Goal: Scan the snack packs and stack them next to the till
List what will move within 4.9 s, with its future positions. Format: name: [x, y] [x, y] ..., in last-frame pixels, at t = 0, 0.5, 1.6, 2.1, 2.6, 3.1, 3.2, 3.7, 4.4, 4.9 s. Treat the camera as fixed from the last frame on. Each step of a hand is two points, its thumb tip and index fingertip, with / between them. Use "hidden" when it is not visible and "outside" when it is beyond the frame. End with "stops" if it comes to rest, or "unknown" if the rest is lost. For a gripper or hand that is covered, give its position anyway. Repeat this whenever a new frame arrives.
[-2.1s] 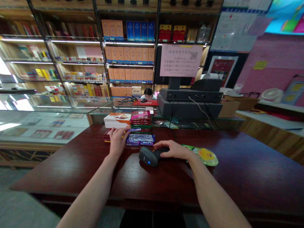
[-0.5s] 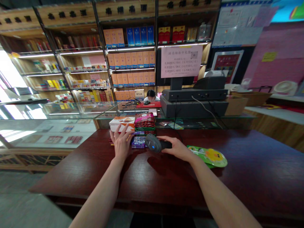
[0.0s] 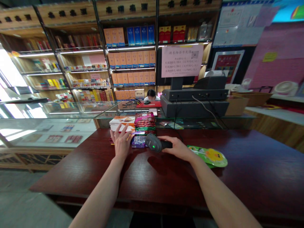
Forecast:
black handheld barcode scanner: [156, 144] [155, 154] [163, 161] stops
purple candy stick pack: [138, 133] [138, 133] [146, 136] [151, 137] [152, 138] [151, 139] [151, 139] [150, 141] stops
left hand: [132, 134]/[134, 132] [133, 135]/[134, 132] [141, 137]/[143, 135] [146, 139]/[148, 137] [149, 141]/[151, 138] [147, 141]/[149, 138] [147, 141]/[149, 138] [146, 144]/[149, 140] [146, 145]/[149, 141] [142, 146]/[146, 140]
right hand: [162, 151]/[157, 138] [164, 161]/[154, 148] [164, 147]/[159, 143] [161, 138]/[159, 137] [160, 139]/[160, 134] [159, 142]/[157, 138] [159, 143]/[157, 139] [157, 144]/[157, 142] stops

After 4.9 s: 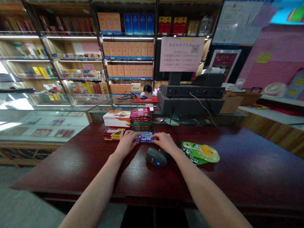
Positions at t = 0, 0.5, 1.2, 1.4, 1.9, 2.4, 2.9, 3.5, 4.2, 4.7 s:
green snack pack with yellow duck: [201, 151] [201, 151] [201, 151] [201, 151] [201, 151] [201, 151] [201, 151] [202, 151] [192, 141] [168, 129]
left hand: [137, 142]/[141, 136] [138, 141]/[141, 136] [142, 140]/[142, 136] [143, 139]/[143, 135] [145, 137]/[147, 134] [154, 136]/[155, 133] [178, 141]/[180, 135] [188, 156]/[192, 140] [180, 143]/[182, 131] [156, 135]/[156, 123]
right hand: [153, 141]/[151, 138] [153, 141]/[151, 138] [154, 138]/[152, 136] [155, 136]/[153, 135] [162, 133]/[159, 133] [179, 133]/[175, 132] [192, 140]/[189, 138] [202, 145]/[197, 142] [200, 152]/[196, 129] [175, 138]/[178, 119]

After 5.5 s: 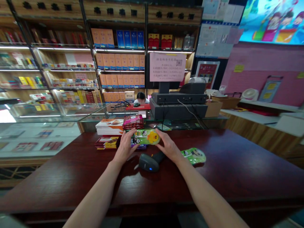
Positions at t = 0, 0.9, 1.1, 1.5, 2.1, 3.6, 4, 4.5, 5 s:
black handheld barcode scanner: [152, 162] [152, 162] [152, 162] [152, 162] [152, 162] [151, 161] [151, 154] [149, 147] [146, 149]
green snack pack with yellow duck: [147, 137] [146, 133] [148, 134] [146, 137] [146, 138] [139, 135] [137, 135] stops
left hand: [138, 143]/[136, 131] [138, 141]/[134, 129] [141, 143]/[138, 128] [138, 143]/[135, 128] [137, 143]/[138, 130] [130, 141]/[130, 129] [130, 141]/[130, 129] [128, 140]/[127, 128] [129, 140]/[127, 128]
right hand: [157, 143]/[157, 129] [158, 135]/[157, 131] [160, 132]/[158, 132] [158, 136]/[158, 130] [158, 138]/[157, 133] [163, 162]/[150, 150] [160, 157]/[151, 148] [157, 151]/[150, 143] [155, 152]/[150, 145]

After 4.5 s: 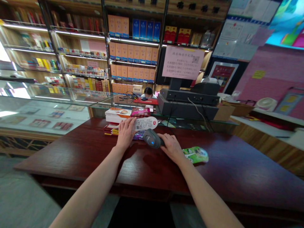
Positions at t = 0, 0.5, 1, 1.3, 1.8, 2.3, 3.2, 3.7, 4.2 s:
black handheld barcode scanner: [154, 139] [151, 140] [154, 140] [160, 139] [165, 141] [167, 140] [165, 141] stops
green snack pack with yellow duck: [144, 124] [144, 124] [144, 124] [144, 124] [144, 124] [144, 124] [152, 130] stops
left hand: [135, 129]/[135, 118] [136, 130]/[136, 118] [135, 130]/[136, 118] [135, 130]/[136, 118] [135, 130]/[136, 118] [135, 130]/[137, 118] [142, 133]/[144, 122] [143, 135]/[145, 120] [142, 129]/[142, 123]
right hand: [162, 144]/[156, 135] [159, 145]/[155, 137] [164, 144]/[158, 134] [169, 144]/[165, 137] [177, 144]/[169, 139] [180, 144]/[170, 136] [165, 134]/[163, 126] [167, 132]/[165, 125] [169, 131]/[167, 130]

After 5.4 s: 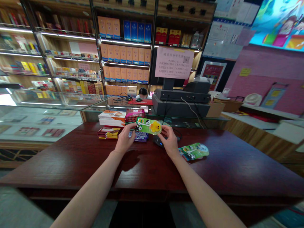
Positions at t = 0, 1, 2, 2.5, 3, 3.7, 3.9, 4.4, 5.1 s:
green snack pack with yellow duck: [148, 126] [146, 130] [119, 146] [118, 150] [118, 150] [121, 149] stops
left hand: [134, 131]/[137, 125] [138, 135]/[139, 121] [112, 152]/[113, 137] [111, 153]/[111, 141] [111, 153]/[112, 141] [123, 145]/[123, 137] [129, 143]/[129, 135] [145, 141]/[147, 133] [170, 145]/[173, 136]
right hand: [159, 133]/[162, 127] [156, 136]/[155, 125] [131, 150]/[129, 140] [129, 152]/[130, 146] [129, 153]/[129, 148] [138, 144]/[134, 141] [143, 142]/[139, 138] [161, 140]/[157, 136] [186, 141]/[182, 138]

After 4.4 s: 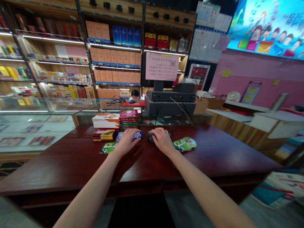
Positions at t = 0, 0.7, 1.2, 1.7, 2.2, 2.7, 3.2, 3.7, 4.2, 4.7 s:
green snack pack with pandas: [184, 144] [184, 144] [184, 144] [184, 144] [183, 142] [171, 133] [151, 129] [139, 129] [137, 130] [137, 131]
left hand: [140, 138]/[141, 132] [162, 140]/[164, 132] [182, 149]/[180, 138] [186, 153]/[181, 138] [183, 151]/[181, 136] [167, 140]/[168, 128] [144, 137]/[147, 123] [132, 137]/[134, 125] [129, 137]/[130, 125] [128, 137]/[131, 130]
right hand: [154, 136]/[150, 133] [176, 136]/[172, 133] [187, 138]/[185, 134] [187, 139]/[188, 133] [187, 139]/[189, 131] [178, 133]/[180, 123] [157, 134]/[158, 121] [150, 133]/[147, 120] [147, 134]/[144, 124] [145, 135]/[144, 129]

